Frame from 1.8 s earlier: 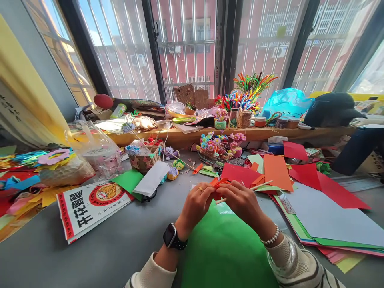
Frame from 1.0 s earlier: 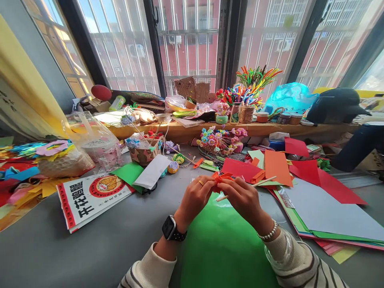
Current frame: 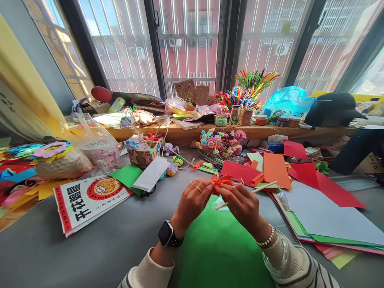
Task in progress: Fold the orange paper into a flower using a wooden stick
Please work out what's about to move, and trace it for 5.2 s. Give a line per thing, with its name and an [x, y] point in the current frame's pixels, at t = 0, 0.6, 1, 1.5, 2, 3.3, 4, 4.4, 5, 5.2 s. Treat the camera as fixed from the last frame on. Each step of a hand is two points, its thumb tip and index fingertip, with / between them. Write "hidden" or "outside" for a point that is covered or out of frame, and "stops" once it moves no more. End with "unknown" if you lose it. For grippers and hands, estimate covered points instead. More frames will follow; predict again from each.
orange paper flower: [219, 185] [217, 187] [215, 191] [215, 192] [215, 189] [213, 197] [214, 195] [214, 193] stops
left hand: [212, 191]/[218, 186] [213, 187]/[215, 184] [223, 201]/[220, 183] [223, 202]/[220, 187] [225, 198]/[219, 184] [217, 189]/[216, 186] stops
right hand: [223, 193]/[216, 189] [223, 189]/[219, 187] [224, 187]/[221, 182] [224, 189]/[221, 185] [224, 188]/[221, 187] [221, 194]/[218, 193] [223, 195]/[219, 196] [218, 197]/[220, 195] [223, 190]/[221, 189] [225, 189]/[223, 190]

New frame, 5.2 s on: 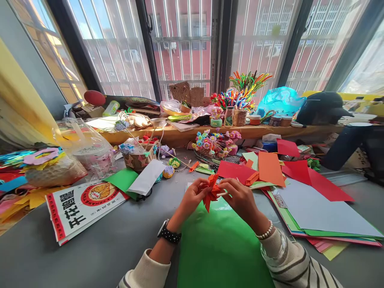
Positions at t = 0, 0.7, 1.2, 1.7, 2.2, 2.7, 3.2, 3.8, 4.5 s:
orange paper flower: [211, 191] [211, 191] [210, 195] [210, 196] [211, 198] [211, 201] [212, 203] stops
left hand: [213, 188]/[210, 186] [212, 187]/[210, 185] [213, 188]/[211, 187] [214, 190]/[213, 188] [214, 191]/[213, 190] [214, 192]/[211, 193] [214, 194]/[212, 195] stops
right hand: [220, 189]/[219, 190] [217, 192]/[218, 192] [218, 192]/[214, 190] [214, 195]/[215, 195] [218, 193]/[212, 190] [218, 195]/[215, 195] [219, 195]/[216, 197] [218, 196]/[217, 199] [220, 199]/[217, 200]

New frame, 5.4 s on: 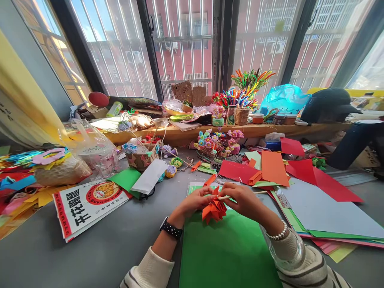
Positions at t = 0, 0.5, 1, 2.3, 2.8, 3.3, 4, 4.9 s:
orange paper flower: [214, 206] [214, 206] [213, 204] [214, 203] [213, 202] [209, 184] [221, 179] [212, 184]
thin wooden stick: [247, 194] [248, 194] [246, 193] [244, 194] [244, 193] [244, 191] [242, 183] [245, 192]
left hand: [217, 197]/[214, 197] [217, 197]/[215, 197] [216, 194]/[213, 195] [217, 192]/[213, 194] [216, 191]/[212, 192] [208, 183]/[207, 183] [213, 185]/[211, 180] [222, 194]/[216, 173]
right hand: [221, 199]/[220, 201] [221, 197]/[219, 200] [221, 198]/[219, 200] [221, 195]/[217, 197] [219, 194]/[216, 196] [225, 186]/[221, 182] [226, 182]/[228, 186] [219, 192]/[217, 194]

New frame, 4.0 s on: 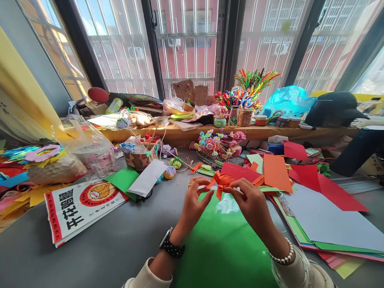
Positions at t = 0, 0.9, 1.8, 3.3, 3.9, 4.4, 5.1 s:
orange paper flower: [222, 184] [213, 189] [214, 190] stops
thin wooden stick: [245, 189] [247, 199] [246, 195] [250, 192] [251, 194] [251, 201] [249, 200]
left hand: [214, 190]/[211, 184] [224, 201]/[217, 177] stops
right hand: [228, 188]/[229, 192] [220, 198]/[218, 199] [222, 191]/[222, 194] [224, 189]/[224, 193] [232, 188]/[220, 194] [223, 194]/[216, 193] [223, 197]/[216, 193]

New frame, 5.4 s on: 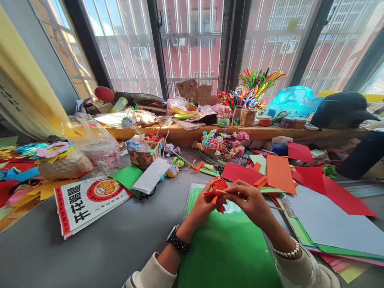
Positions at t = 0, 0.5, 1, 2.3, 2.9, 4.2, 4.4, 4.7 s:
left hand: [227, 199]/[220, 180] [225, 202]/[218, 176] [220, 195]/[221, 192] [219, 195]/[222, 196] [217, 192]/[215, 179] [225, 203]/[222, 184] stops
right hand: [225, 195]/[221, 194] [226, 193]/[222, 191] [224, 194]/[221, 194] [224, 192]/[224, 198] [225, 193]/[224, 197] [220, 198]/[219, 199] stops

